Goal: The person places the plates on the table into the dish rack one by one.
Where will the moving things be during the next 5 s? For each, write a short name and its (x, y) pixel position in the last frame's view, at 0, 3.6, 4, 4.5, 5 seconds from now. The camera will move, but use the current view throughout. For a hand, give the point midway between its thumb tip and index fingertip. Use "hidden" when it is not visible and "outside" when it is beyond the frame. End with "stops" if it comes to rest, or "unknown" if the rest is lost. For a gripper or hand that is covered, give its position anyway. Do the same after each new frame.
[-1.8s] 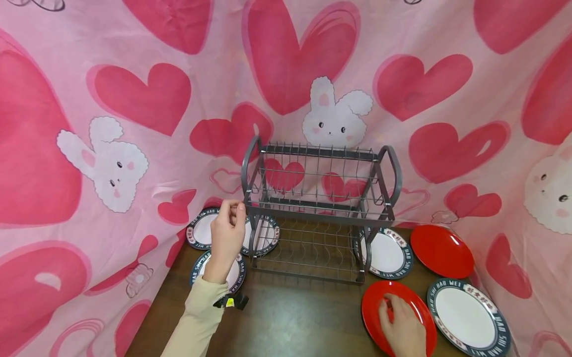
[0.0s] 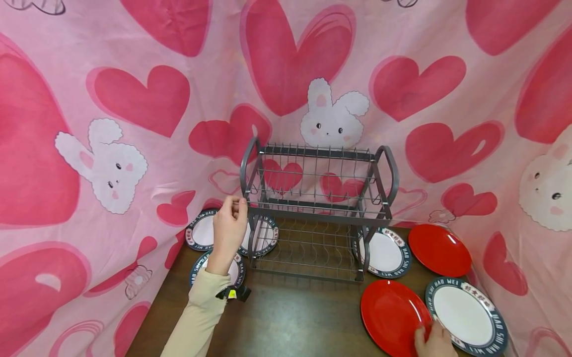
red plate: (398, 319) hidden (407, 316) (414, 309) (420, 305)

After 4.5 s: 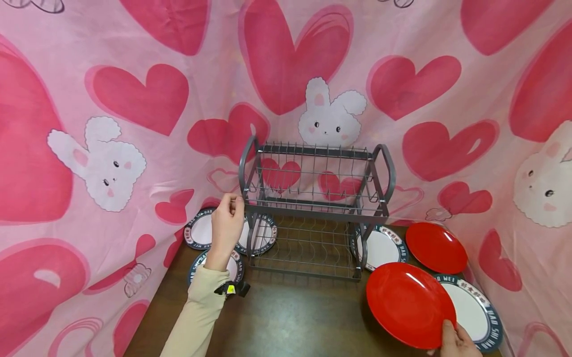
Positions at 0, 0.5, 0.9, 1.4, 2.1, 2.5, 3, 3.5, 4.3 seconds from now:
red plate: (411, 305) (417, 300) (419, 297) (426, 293) (428, 289) (430, 279) (434, 263) (436, 245) (433, 212)
right hand: (459, 327) (467, 320) (472, 315) (481, 308) (488, 295) (497, 284) (499, 264) (502, 244) (494, 203)

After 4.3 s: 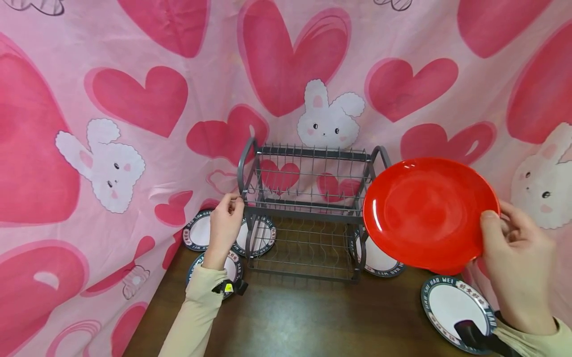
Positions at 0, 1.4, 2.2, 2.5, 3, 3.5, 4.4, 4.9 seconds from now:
red plate: (431, 213) (415, 164) (397, 157) (389, 156) (380, 158) (378, 158) stops
right hand: (491, 204) (462, 144) (431, 132) (418, 134) (405, 136) (401, 137) (398, 139) (395, 140)

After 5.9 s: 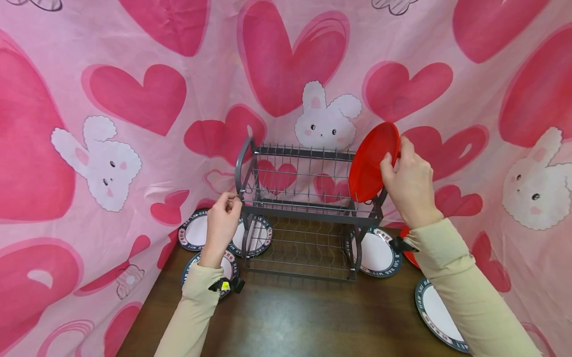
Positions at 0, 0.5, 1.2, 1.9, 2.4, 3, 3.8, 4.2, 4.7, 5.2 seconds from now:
right hand: (392, 146) (403, 148) (414, 174) (421, 199) (429, 212) (437, 230) (446, 254) (452, 261) (458, 269) (463, 277)

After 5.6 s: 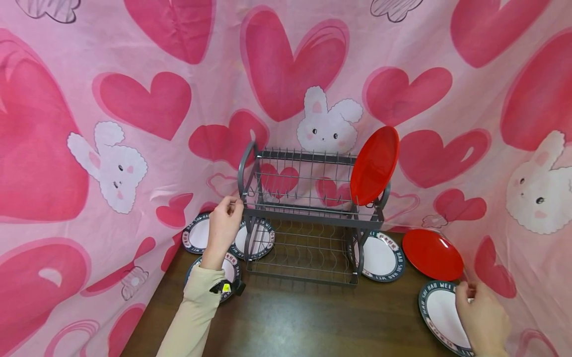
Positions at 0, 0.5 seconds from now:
right hand: (472, 291) (478, 306)

